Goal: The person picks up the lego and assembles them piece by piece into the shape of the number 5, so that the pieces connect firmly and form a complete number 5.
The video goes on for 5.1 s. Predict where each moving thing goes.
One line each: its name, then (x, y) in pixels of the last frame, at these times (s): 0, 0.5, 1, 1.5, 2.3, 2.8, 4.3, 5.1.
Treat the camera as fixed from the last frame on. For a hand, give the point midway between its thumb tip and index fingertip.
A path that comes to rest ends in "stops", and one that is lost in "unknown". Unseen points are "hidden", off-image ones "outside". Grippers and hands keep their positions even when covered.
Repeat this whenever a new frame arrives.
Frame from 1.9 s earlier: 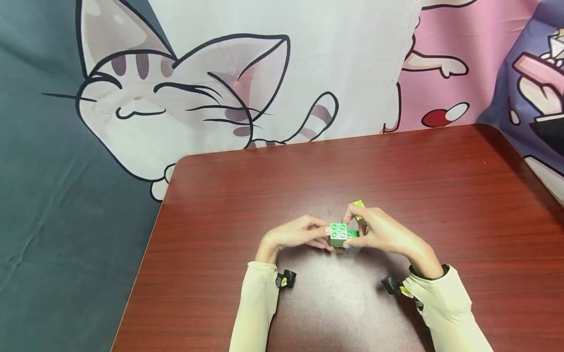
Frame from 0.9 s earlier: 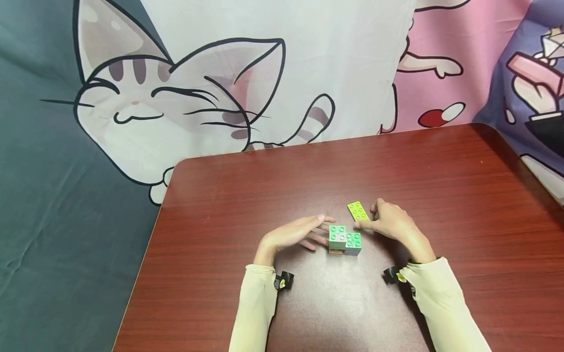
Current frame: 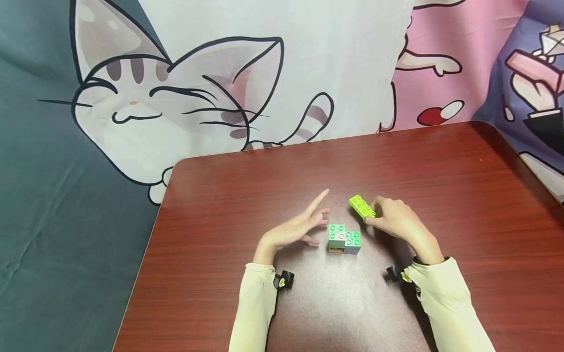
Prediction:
lime green flat lego plate: (362, 207) (357, 204) (351, 216) (347, 229) stops
left hand: (325, 202) (330, 210) (331, 211) (337, 215) (343, 226) stops
right hand: (370, 217) (370, 212) (366, 221) (360, 231) (359, 234) stops

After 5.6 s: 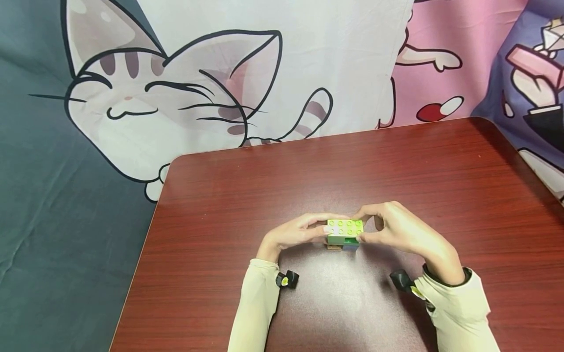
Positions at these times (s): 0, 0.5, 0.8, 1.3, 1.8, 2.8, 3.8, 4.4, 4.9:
lime green flat lego plate: (345, 228) (345, 228) (345, 228) (345, 227) (345, 227) (345, 227) (345, 207) (345, 204) (343, 208)
green, blue and tan lego stack: (342, 242) (343, 242) (343, 243) (342, 242) (343, 242) (342, 241) (342, 229) (342, 231) (341, 235)
left hand: (339, 226) (341, 226) (340, 224) (338, 224) (337, 225) (338, 224) (333, 203) (336, 212) (334, 218)
right hand: (357, 233) (358, 233) (357, 233) (357, 232) (357, 233) (358, 233) (357, 209) stops

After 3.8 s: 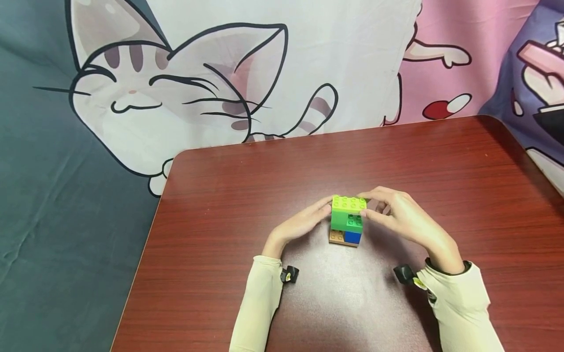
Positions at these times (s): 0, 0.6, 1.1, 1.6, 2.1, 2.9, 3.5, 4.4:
lime green flat lego plate: (349, 204) (349, 201) (347, 206) (345, 205) (344, 207) (339, 207) stops
left hand: (337, 201) (341, 210) (338, 216) (337, 216) (335, 219) (332, 220) (331, 219) (330, 212)

